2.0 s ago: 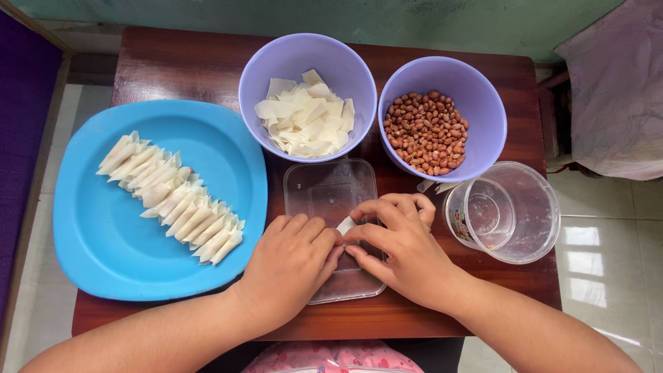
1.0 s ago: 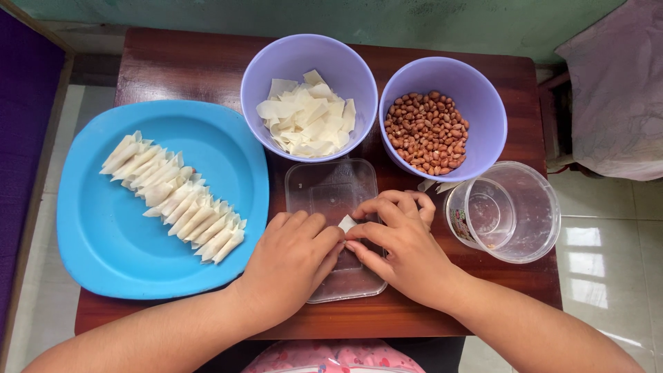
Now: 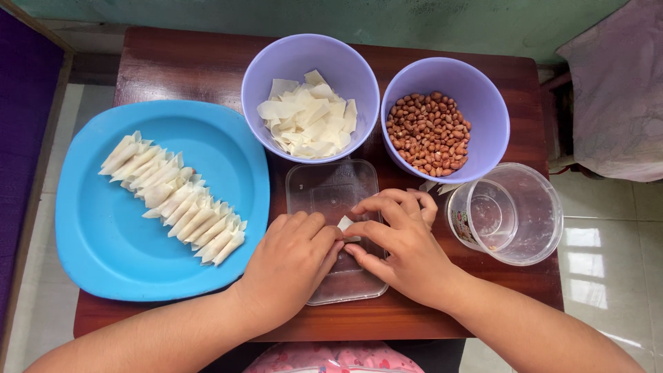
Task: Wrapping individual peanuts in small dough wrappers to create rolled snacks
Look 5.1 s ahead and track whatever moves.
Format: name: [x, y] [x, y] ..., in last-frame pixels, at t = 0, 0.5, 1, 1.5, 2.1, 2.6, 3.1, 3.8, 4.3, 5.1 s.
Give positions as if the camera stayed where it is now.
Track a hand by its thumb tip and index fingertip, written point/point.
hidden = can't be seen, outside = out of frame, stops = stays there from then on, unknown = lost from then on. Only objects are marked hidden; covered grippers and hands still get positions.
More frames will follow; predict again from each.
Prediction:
left hand: [341, 241]/[329, 244] [339, 238]/[328, 242] [337, 239]/[329, 241] [338, 238]/[326, 245] [340, 237]/[327, 240] [336, 235]/[327, 240] [337, 233]/[325, 243] [338, 234]/[326, 241] [344, 234]/[336, 231] [348, 249]/[358, 241]

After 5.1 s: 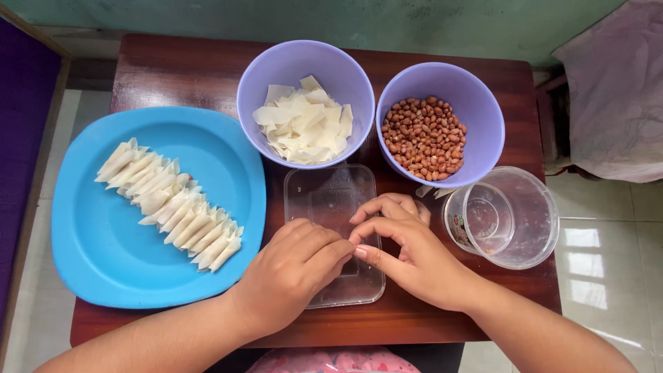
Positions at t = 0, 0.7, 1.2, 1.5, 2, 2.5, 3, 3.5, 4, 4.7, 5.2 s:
rolled dough wrapper: [337, 245] [336, 251] [332, 254] [339, 250] [341, 263] [278, 297] [202, 254] [212, 245] [219, 249] [226, 252] [231, 253]
pile of dough wrappers: [304, 124] [304, 124] [304, 124] [304, 124] [304, 124] [304, 124] [304, 124] [304, 124] [304, 124] [304, 124] [315, 97]
left hand: [345, 255]/[354, 247] [347, 257]/[346, 249] [349, 253]/[348, 263] [349, 262]/[351, 231] [337, 277]/[345, 255] [267, 319]/[274, 298] [186, 268]/[191, 258] [193, 251]/[199, 248] [198, 251]/[202, 249] [206, 243]/[204, 241] [299, 128]/[302, 125]
right hand: [355, 250]/[352, 252] [358, 252]/[348, 246] [355, 256]/[353, 250] [357, 253]/[353, 245] [344, 271]/[346, 267] [277, 308]/[273, 303] [187, 258]/[195, 259] [209, 250]/[216, 242] [208, 250]/[212, 240] [295, 167]/[282, 160] [335, 121]/[340, 121]

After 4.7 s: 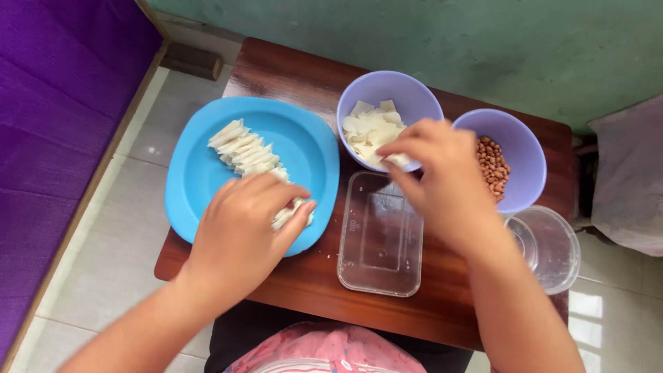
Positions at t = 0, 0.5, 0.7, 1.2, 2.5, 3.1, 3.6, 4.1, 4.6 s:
pile of dough wrappers: [372, 131] [387, 117] [383, 137] [387, 137] [387, 141] [380, 139] [388, 128] [386, 141] [384, 142]
left hand: [308, 207]/[305, 206] [366, 139]/[369, 137] [365, 132]/[365, 131] [350, 110]/[366, 111] [376, 133]/[373, 129] [355, 110]/[361, 112] [360, 113]/[368, 105] [352, 106]/[362, 109] [350, 126]/[357, 142]
right hand: [383, 165]/[376, 158] [399, 140]/[402, 140] [401, 138]/[401, 137] [418, 125]/[412, 100] [394, 158]/[392, 127] [417, 122]/[381, 115] [400, 127]/[394, 114] [423, 117]/[406, 119] [413, 141]/[389, 143]

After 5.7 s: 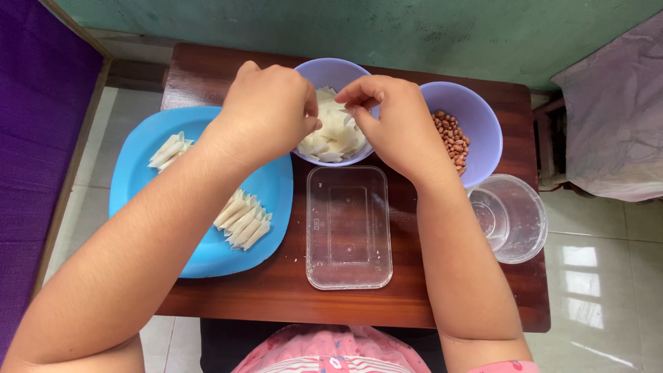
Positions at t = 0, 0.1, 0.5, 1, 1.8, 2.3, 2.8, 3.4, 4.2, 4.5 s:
triangular dough wrapper: hidden hidden [336, 106] [337, 105] [350, 103] [361, 232] [349, 235] [350, 236] [353, 242] [355, 245]
left hand: [312, 121]/[308, 124] [322, 126]/[318, 106] [326, 122]/[331, 110] [337, 123]/[335, 129] [352, 129]/[344, 112] [344, 260]/[347, 236] [342, 241]/[343, 233] [351, 249]/[344, 223] [388, 255]/[386, 230] [393, 159]/[410, 168]
right hand: [354, 108]/[337, 105] [354, 109]/[336, 104] [352, 110]/[335, 96] [350, 111]/[339, 93] [348, 109]/[346, 76] [366, 229]/[343, 211] [351, 231]/[342, 209] [358, 245]/[357, 228] [396, 261]/[396, 245] [457, 175]/[450, 162]

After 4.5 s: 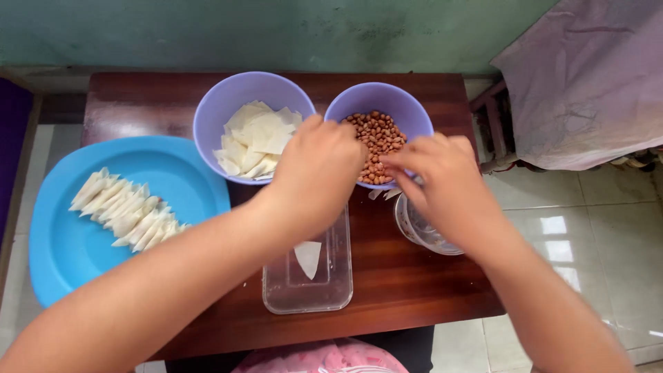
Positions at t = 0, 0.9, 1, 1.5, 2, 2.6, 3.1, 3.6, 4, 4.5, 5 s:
triangular dough wrapper: [308, 257] [308, 257] [308, 257] [308, 258] [308, 258] [304, 242] stops
reddish-brown peanut: hidden hidden hidden [389, 176] hidden hidden hidden [303, 253] [301, 252] [305, 254] [308, 256]
left hand: [329, 167]/[347, 173] [352, 120]/[356, 126] [352, 122]/[356, 126] [350, 196]/[346, 189] [294, 254]/[294, 259] [293, 249]/[283, 268] [300, 251]/[291, 259] [303, 252]/[292, 256] [303, 249]/[290, 257] [300, 246]/[288, 259] [302, 249]/[295, 257]
right hand: [391, 174]/[381, 163] [385, 130]/[383, 132] [385, 130]/[383, 134] [393, 179]/[393, 177] [313, 251]/[326, 252] [310, 249]/[318, 253] [307, 252]/[311, 250] [304, 251]/[309, 252] [304, 255]/[305, 249] [314, 256]/[311, 251] [310, 260]/[312, 253]

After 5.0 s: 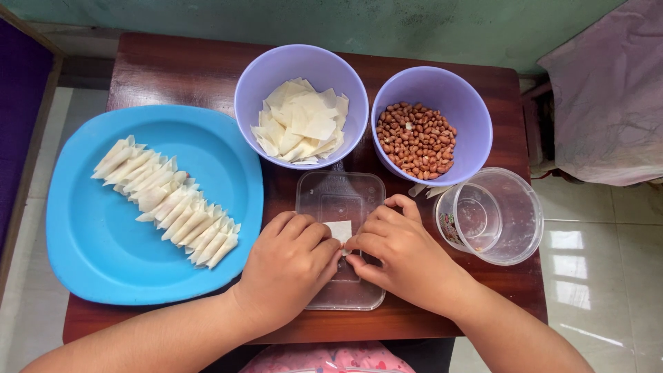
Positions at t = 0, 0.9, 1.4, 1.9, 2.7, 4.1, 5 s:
left hand: [339, 243]/[329, 250] [338, 238]/[330, 247] [349, 252]/[338, 242] [345, 242]/[334, 244] [342, 238]/[334, 243] [342, 236]/[333, 235] [343, 234]/[336, 231]
right hand: [346, 255]/[349, 248] [347, 254]/[350, 250] [347, 248]/[350, 242] [348, 242]/[350, 240] [345, 239]/[349, 243] [348, 246]/[348, 240] [349, 239]/[350, 234]

